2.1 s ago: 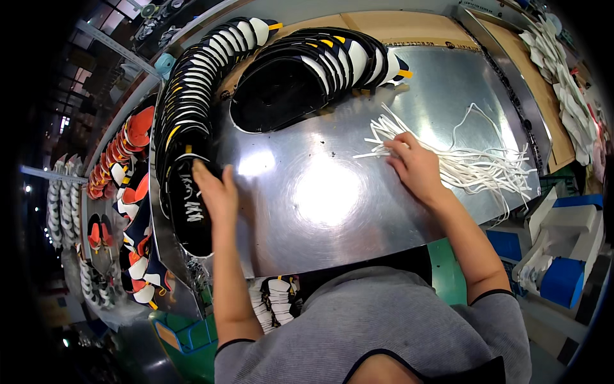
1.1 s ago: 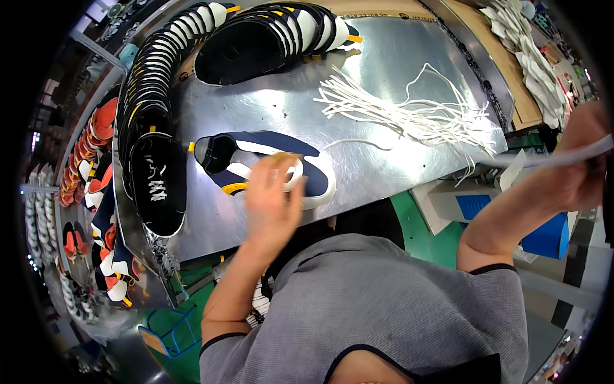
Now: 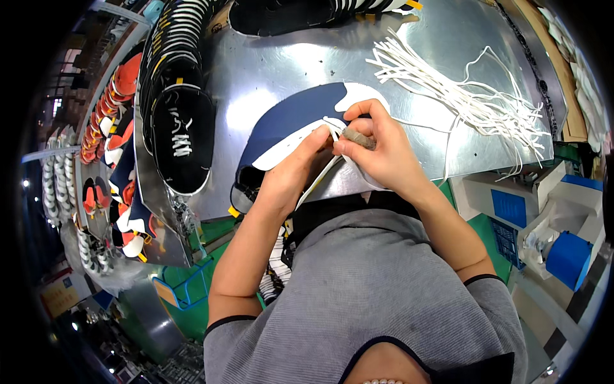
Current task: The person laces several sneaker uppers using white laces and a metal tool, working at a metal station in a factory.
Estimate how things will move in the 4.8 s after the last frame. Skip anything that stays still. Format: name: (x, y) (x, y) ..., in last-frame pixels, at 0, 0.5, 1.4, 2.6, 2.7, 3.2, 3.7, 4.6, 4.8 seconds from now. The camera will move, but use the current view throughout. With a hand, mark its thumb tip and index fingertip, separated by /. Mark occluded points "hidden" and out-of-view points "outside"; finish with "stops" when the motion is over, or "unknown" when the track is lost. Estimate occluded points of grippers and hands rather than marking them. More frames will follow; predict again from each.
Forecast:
navy and white sneaker upper: (297, 134) (296, 134) (294, 142) (159, 70) (167, 85) (315, 147) (313, 143) (329, 143) (333, 150)
white shoelace: (350, 161) (354, 171) (385, 190) (260, 147) (274, 163) (363, 149) (359, 143) (360, 117) (365, 112)
metal lacing hook with wrapped handle: (357, 138) (362, 137) (423, 93) hidden hidden (379, 111) (369, 97) (361, 151) (368, 143)
left hand: (319, 129)/(332, 125) (324, 130)/(336, 126) (315, 146)/(326, 139) (135, 108)/(128, 96) (141, 122)/(138, 104) (334, 158)/(330, 141) (349, 143)/(336, 144) (341, 152)/(342, 142) (341, 154)/(345, 138)
right hand: (339, 143)/(349, 119) (354, 137)/(358, 133) (405, 101)/(403, 87) (388, 209)/(389, 205) (404, 227)/(406, 221) (350, 117)/(347, 115) (343, 99)/(341, 99) (365, 154)/(368, 148) (346, 151)/(356, 144)

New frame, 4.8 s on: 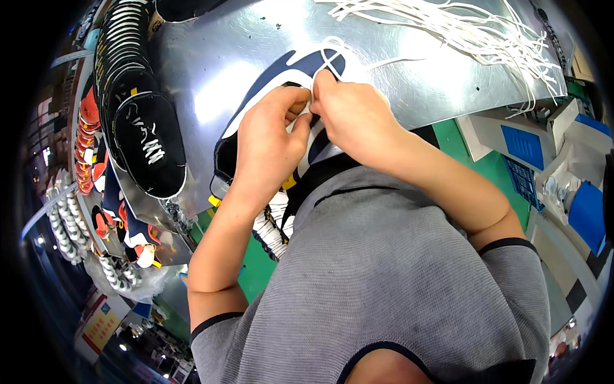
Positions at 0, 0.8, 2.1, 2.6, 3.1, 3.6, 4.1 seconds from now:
navy and white sneaker upper: (288, 115) (235, 113) (283, 107) (245, 96) (245, 96) (271, 108) (264, 115)
white shoelace: (326, 60) (330, 134) (178, 151) (342, 110) (317, 112) (327, 125) (327, 130)
metal lacing hook with wrapped handle: (337, 95) (366, 49) (401, 64) (405, 46) (338, 65) (323, 85) (338, 96)
left hand: (308, 114)/(308, 95) (300, 105)/(307, 120) (103, 195)/(104, 195) (293, 153)/(296, 144) (270, 81)/(265, 68) (290, 97)/(292, 101) (289, 101)/(289, 95)
right hand: (315, 109)/(325, 98) (327, 75)/(339, 38) (375, 69)/(374, 59) (372, 39)/(356, 32) (301, 78)/(300, 85) (307, 102)/(313, 65) (323, 99)/(327, 95)

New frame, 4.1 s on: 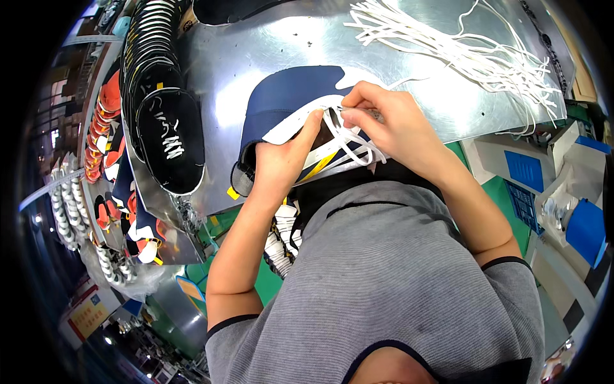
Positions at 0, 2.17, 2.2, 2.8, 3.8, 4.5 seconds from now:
navy and white sneaker upper: (302, 120) (325, 119) (326, 120) (322, 121) (323, 125) (314, 131)
white shoelace: (350, 142) (341, 115) (341, 115) (341, 111) (339, 116) (366, 149)
metal lacing hook with wrapped handle: (363, 112) (360, 141) (360, 142) (357, 140) hidden (365, 107)
left hand: (318, 112)/(317, 106) (329, 139)/(309, 121) (330, 140)/(311, 123) (334, 144)/(317, 131) (347, 154)/(341, 142) (347, 165)/(336, 159)
right hand: (350, 113)/(353, 110) (360, 141)/(362, 136) (359, 141)/(362, 136) (357, 141)/(363, 137) (346, 138)/(355, 133) (343, 125)/(333, 112)

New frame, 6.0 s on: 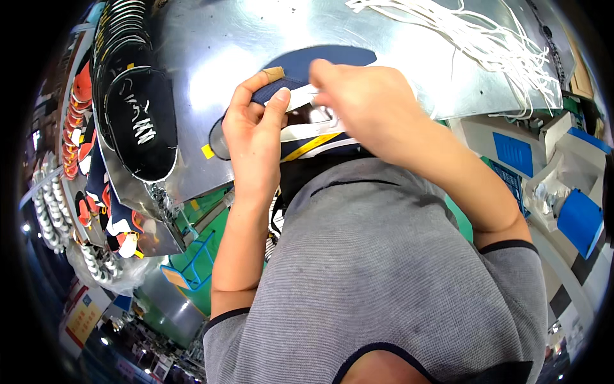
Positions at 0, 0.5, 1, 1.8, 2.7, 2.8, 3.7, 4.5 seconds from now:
navy and white sneaker upper: (307, 104) (303, 89) (296, 75) (319, 59) (308, 74) stops
white shoelace: (328, 117) (333, 89) (335, 84) (350, 82) (346, 69) (347, 67) (347, 64) (345, 87)
metal lacing hook with wrapped handle: (370, 84) (374, 66) (383, 87) (398, 126) (386, 57) (383, 55) (384, 99) (437, 57)
left hand: (284, 91)/(277, 74) (270, 91)/(261, 58) (309, 91)/(299, 80) (321, 84)/(327, 64) (336, 95)/(324, 76) (344, 98)/(325, 80) (348, 92)/(323, 81) (327, 108)/(323, 105)
right hand: (335, 102)/(330, 86) (355, 70)/(364, 62) (366, 144)/(371, 139) (363, 128)/(362, 129) (353, 54)/(352, 44) (350, 54)/(351, 46) (379, 98)/(384, 99) (413, 63)/(407, 40)

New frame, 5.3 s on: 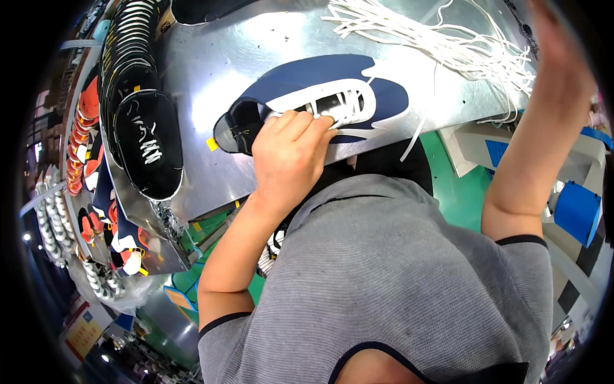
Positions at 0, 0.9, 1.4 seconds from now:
navy and white sneaker upper: (312, 103) (295, 114) (299, 114)
white shoelace: (343, 108) (333, 114) (329, 124)
metal lacing hook with wrapped handle: hidden (348, 80) (330, 98)
left hand: (327, 129)/(324, 124) (319, 103)/(288, 85) (312, 112)/(299, 88)

